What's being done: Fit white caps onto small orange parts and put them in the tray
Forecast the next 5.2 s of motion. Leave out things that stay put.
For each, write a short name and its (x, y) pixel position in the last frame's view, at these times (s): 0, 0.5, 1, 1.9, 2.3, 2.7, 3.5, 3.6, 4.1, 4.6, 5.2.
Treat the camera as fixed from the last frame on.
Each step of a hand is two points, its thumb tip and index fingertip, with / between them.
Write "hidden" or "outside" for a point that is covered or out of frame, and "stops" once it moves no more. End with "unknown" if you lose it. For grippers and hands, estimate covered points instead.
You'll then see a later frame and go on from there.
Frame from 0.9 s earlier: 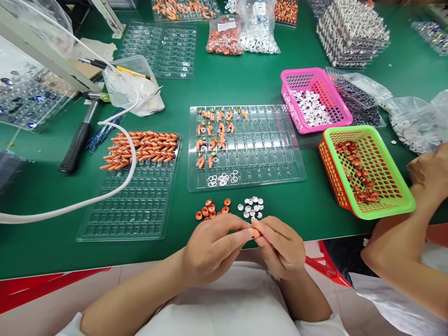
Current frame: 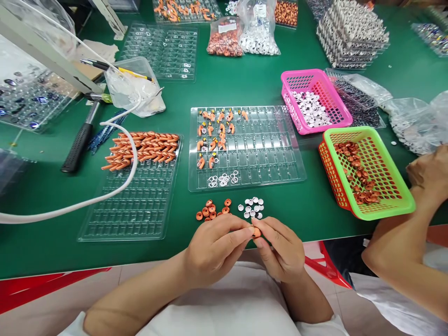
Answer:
left hand: (244, 237)/(256, 234) (242, 237)/(255, 234) (243, 236)/(255, 234) (244, 233)/(259, 228) (245, 232)/(260, 227) (244, 235)/(259, 232) (246, 232)/(259, 232) (246, 232)/(261, 232) (250, 230)/(265, 228) (266, 248)/(274, 222) (265, 249)/(274, 222)
right hand: (260, 239)/(253, 221) (259, 236)/(252, 220) (258, 237)/(254, 222) (256, 233)/(246, 220) (253, 234)/(240, 221) (254, 236)/(242, 221) (258, 236)/(249, 219) (258, 235)/(250, 220) (263, 234)/(255, 219) (262, 240)/(251, 230) (261, 241)/(250, 238)

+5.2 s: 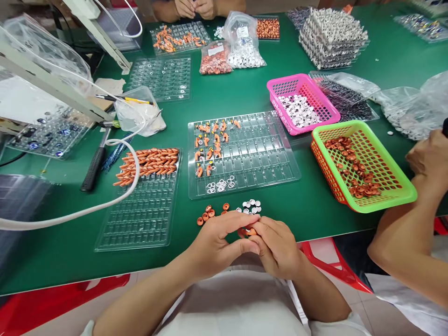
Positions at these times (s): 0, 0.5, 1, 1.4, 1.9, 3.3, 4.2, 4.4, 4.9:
small orange plastic part: (250, 232) (248, 232) (254, 227) (255, 224) (252, 224) (251, 222) (251, 228) stops
left hand: (260, 246)/(265, 220) (255, 243)/(261, 219) (244, 228)/(250, 228) (246, 229)/(255, 227) (246, 229)/(258, 227) (240, 230)/(253, 227) (257, 242)/(262, 215) (259, 242)/(265, 218) (254, 238)/(259, 218)
right hand: (256, 239)/(245, 237) (253, 239)/(242, 236) (256, 232)/(245, 225) (255, 232)/(245, 216) (254, 233)/(243, 217) (254, 228)/(241, 216) (256, 233)/(247, 232) (257, 237)/(247, 239) (257, 237)/(245, 232)

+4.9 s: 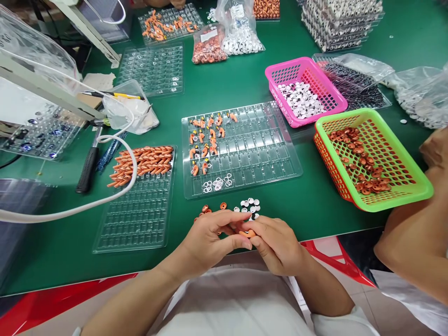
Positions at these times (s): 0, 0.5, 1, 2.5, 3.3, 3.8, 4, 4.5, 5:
small orange plastic part: (247, 233) (247, 237) (246, 236) (251, 222) (247, 232) (249, 229) (248, 228) (245, 220) (250, 223)
left hand: (251, 241)/(256, 219) (249, 244)/(255, 222) (251, 239)/(252, 221) (252, 229)/(253, 220) (251, 233)/(252, 232) (250, 227)/(252, 230) (252, 221)/(254, 226) (257, 223)/(254, 222) (251, 225)/(258, 221)
right hand: (254, 240)/(241, 235) (256, 244)/(242, 233) (256, 243)/(239, 230) (260, 232)/(243, 214) (255, 233)/(236, 220) (254, 229)/(235, 214) (254, 234)/(235, 211) (256, 242)/(241, 206) (259, 227)/(256, 219)

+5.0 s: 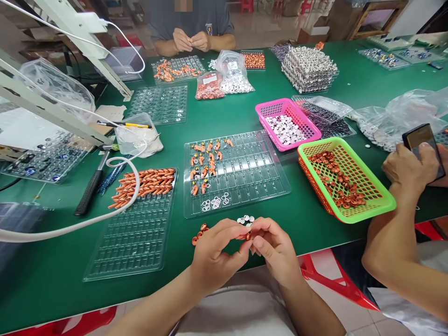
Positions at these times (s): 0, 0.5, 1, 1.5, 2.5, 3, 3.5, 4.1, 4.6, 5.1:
small orange plastic part: (246, 236) (250, 241) (250, 245) (251, 242) (249, 241) (248, 241) (246, 242) (244, 241) (244, 246) (243, 252)
left hand: (248, 239)/(253, 234) (248, 244)/(254, 241) (246, 249)/(257, 243) (248, 244)/(251, 244) (248, 245)/(256, 242) (247, 246)/(250, 239) (246, 246)/(245, 242) (241, 243)/(238, 241) (243, 246)/(239, 246) (243, 249)/(236, 236)
right hand: (254, 240)/(251, 233) (254, 241)/(251, 238) (252, 243)/(252, 241) (253, 242)/(252, 240) (255, 248)/(250, 244) (258, 247)/(245, 247) (257, 247)/(245, 246) (246, 249)/(238, 231) (246, 253)/(235, 235) (246, 259)/(235, 240)

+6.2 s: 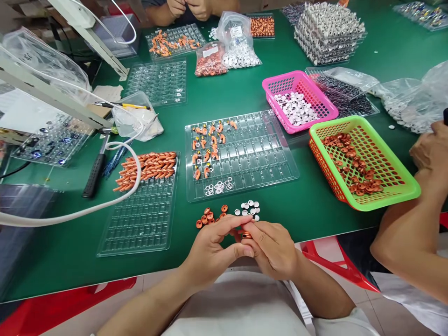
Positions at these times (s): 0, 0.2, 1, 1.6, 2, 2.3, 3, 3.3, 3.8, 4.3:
small orange plastic part: (246, 235) (246, 236) (239, 236) (238, 227) (253, 226) (251, 230) stops
left hand: (252, 248)/(253, 220) (253, 248)/(254, 220) (249, 246)/(248, 221) (246, 236)/(244, 214) (244, 218)/(250, 218) (251, 227)/(252, 230) (249, 229)/(251, 228) (250, 231)/(253, 227) (251, 227)/(251, 231) (250, 241)/(252, 214)
right hand: (250, 243)/(240, 229) (250, 244)/(240, 229) (246, 243)/(234, 228) (243, 233)/(233, 221) (256, 232)/(248, 216) (254, 237)/(244, 220) (250, 237)/(241, 222) (253, 239)/(241, 218) (255, 237)/(243, 224) (254, 239)/(245, 223)

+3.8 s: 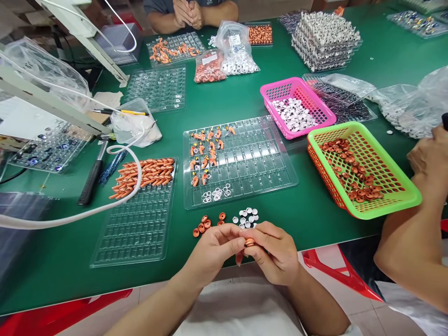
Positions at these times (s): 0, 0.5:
left hand: (248, 238)/(249, 241) (248, 253)/(250, 223)

